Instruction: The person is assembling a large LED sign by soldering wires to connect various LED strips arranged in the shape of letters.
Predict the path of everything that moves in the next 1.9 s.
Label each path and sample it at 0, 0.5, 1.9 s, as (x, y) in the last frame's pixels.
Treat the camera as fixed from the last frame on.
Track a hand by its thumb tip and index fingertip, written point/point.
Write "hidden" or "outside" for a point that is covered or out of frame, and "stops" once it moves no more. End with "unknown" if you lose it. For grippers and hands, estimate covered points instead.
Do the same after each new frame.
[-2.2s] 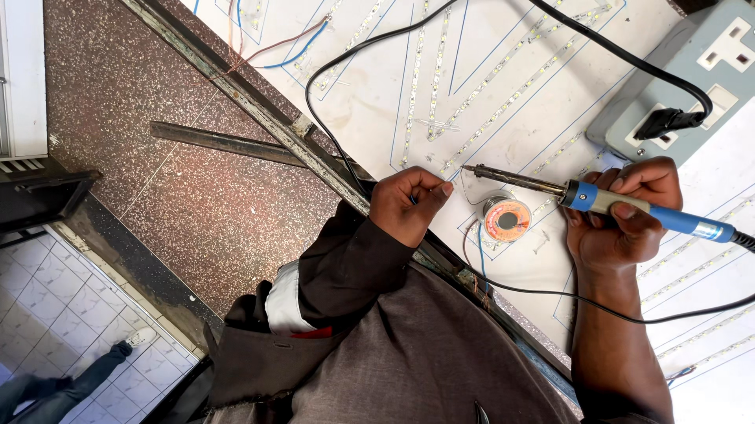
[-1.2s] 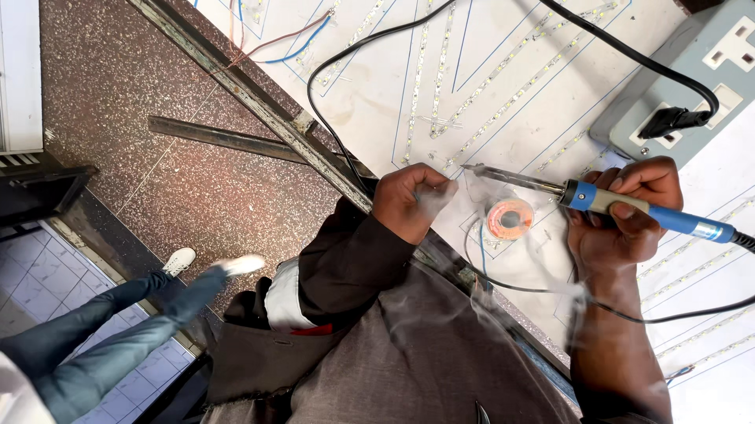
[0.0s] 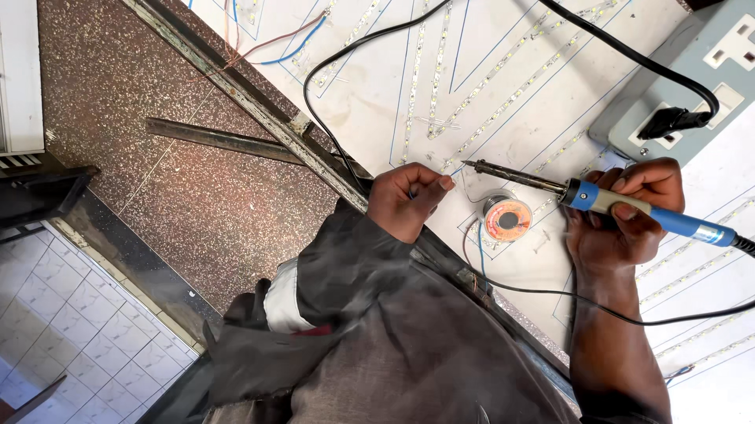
short blue wire piece: (454, 173) (453, 173) (439, 162)
left hand: (450, 178)/(443, 195) (448, 180)/(443, 192) (424, 168)/(431, 174)

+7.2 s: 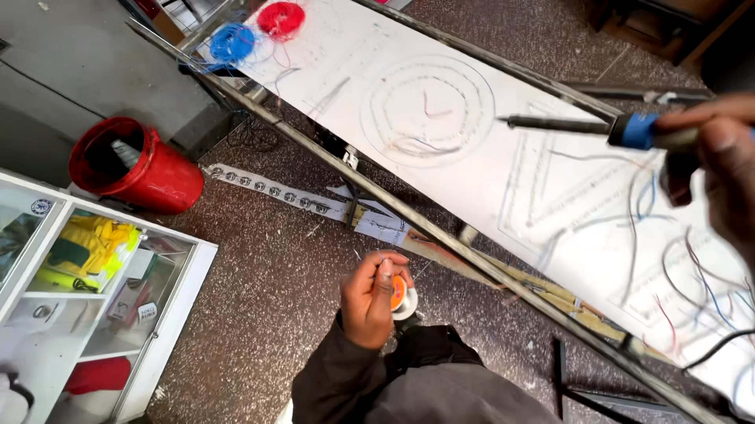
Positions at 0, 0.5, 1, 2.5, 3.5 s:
blue-handled soldering iron: (643, 131) (511, 49) hidden (490, 108) (525, 193)
solder spool with orange label: (399, 293) (343, 182) (357, 128) (399, 117) hidden
left hand: (389, 266)/(407, 264) (338, 160)/(357, 170) (351, 104)/(366, 116) (382, 105)/(386, 109) (519, 192)/(524, 202)
right hand: (712, 126)/(660, 116) (531, 41)/(537, 39) outside (508, 112)/(506, 114) (590, 222)/(584, 197)

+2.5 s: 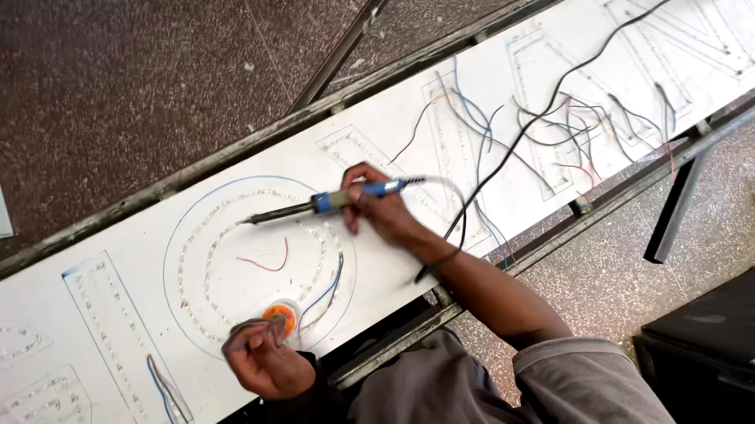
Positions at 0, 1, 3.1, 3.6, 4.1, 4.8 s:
blue-handled soldering iron: (330, 201) (430, 207) hidden hidden (478, 185) (384, 244)
grey double socket box: hidden hidden outside outside outside (590, 21)
left hand: (250, 339)/(262, 336) (431, 215)/(434, 211) unknown
right hand: (351, 189)/(346, 187) (548, 208)/(520, 195) outside outside outside (634, 16)/(632, 35)

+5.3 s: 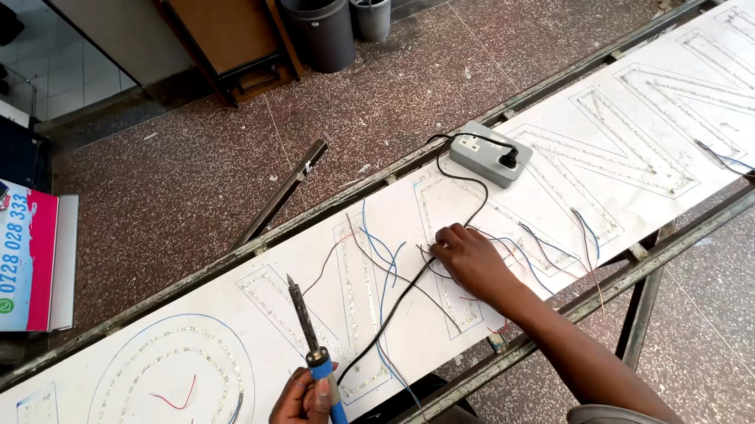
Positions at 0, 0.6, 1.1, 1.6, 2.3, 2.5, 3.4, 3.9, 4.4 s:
blue-handled soldering iron: (321, 367) (231, 413) outside outside (211, 366) (293, 293) (307, 287) (296, 295) (304, 288)
left hand: (324, 381)/(330, 368) outside/(239, 411) outside outside (197, 401)/(215, 400) outside/(196, 418) outside outside outside
right hand: (443, 259)/(436, 254) outside outside outside/(84, 342) (217, 379)/(219, 342) (303, 309)/(299, 280) (310, 287)/(309, 279) (298, 294)/(301, 297) (313, 294)/(314, 300)

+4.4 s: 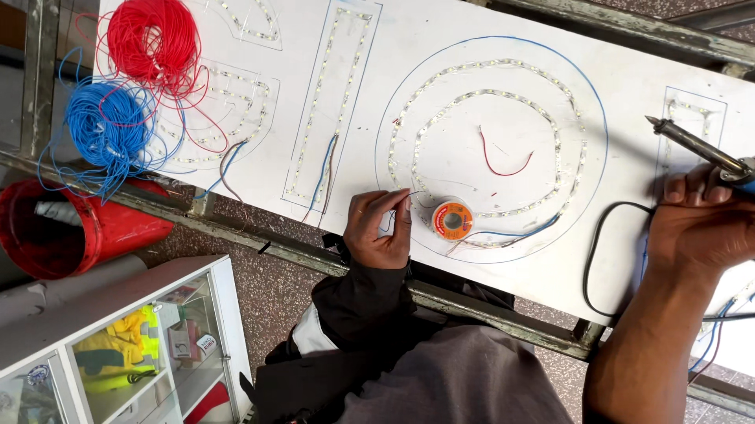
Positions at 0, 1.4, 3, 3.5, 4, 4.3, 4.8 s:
blue-handled soldering iron: (737, 172) (715, 181) hidden (729, 182) (706, 173) (692, 173) (569, 143)
short blue wire piece: (390, 219) (411, 199) (336, 209) (386, 177) (496, 134) stops
left hand: (404, 197)/(404, 188) (413, 197)/(410, 191) (306, 211)/(295, 201) (379, 176)/(376, 181) (445, 136)/(443, 132) (421, 185)/(400, 187) (403, 157)/(401, 161)
right hand: (751, 192)/(727, 197) (737, 201)/(722, 212) unknown

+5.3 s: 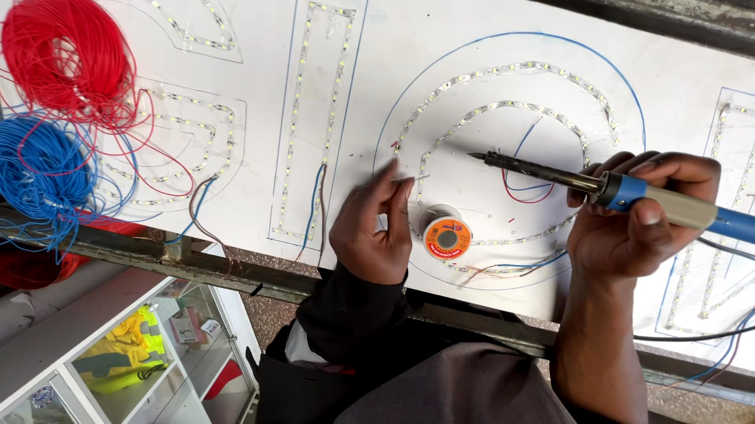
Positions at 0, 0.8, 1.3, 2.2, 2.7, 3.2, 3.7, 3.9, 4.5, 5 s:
blue-handled soldering iron: (628, 194) (609, 172) (595, 67) (583, 53) (577, 59) (572, 71) (591, 77) (589, 78) (572, 90) (588, 89)
left hand: (400, 185)/(401, 168) (399, 160)/(401, 154) (421, 152)/(421, 152) (412, 155)/(412, 157) (416, 144)/(420, 147) (418, 144)/(423, 145) (403, 143)/(406, 149) (396, 146)/(400, 156) (395, 153)/(398, 164) (398, 153)/(401, 160)
right hand: (648, 202)/(648, 177) (646, 175)/(631, 160) (649, 26)/(614, 35) (630, 10)/(595, 31) (620, 20)/(594, 40) (614, 42)/(591, 54) (616, 57)/(600, 79) (611, 61)/(596, 72) (591, 78)/(587, 80) (607, 80)/(601, 93)

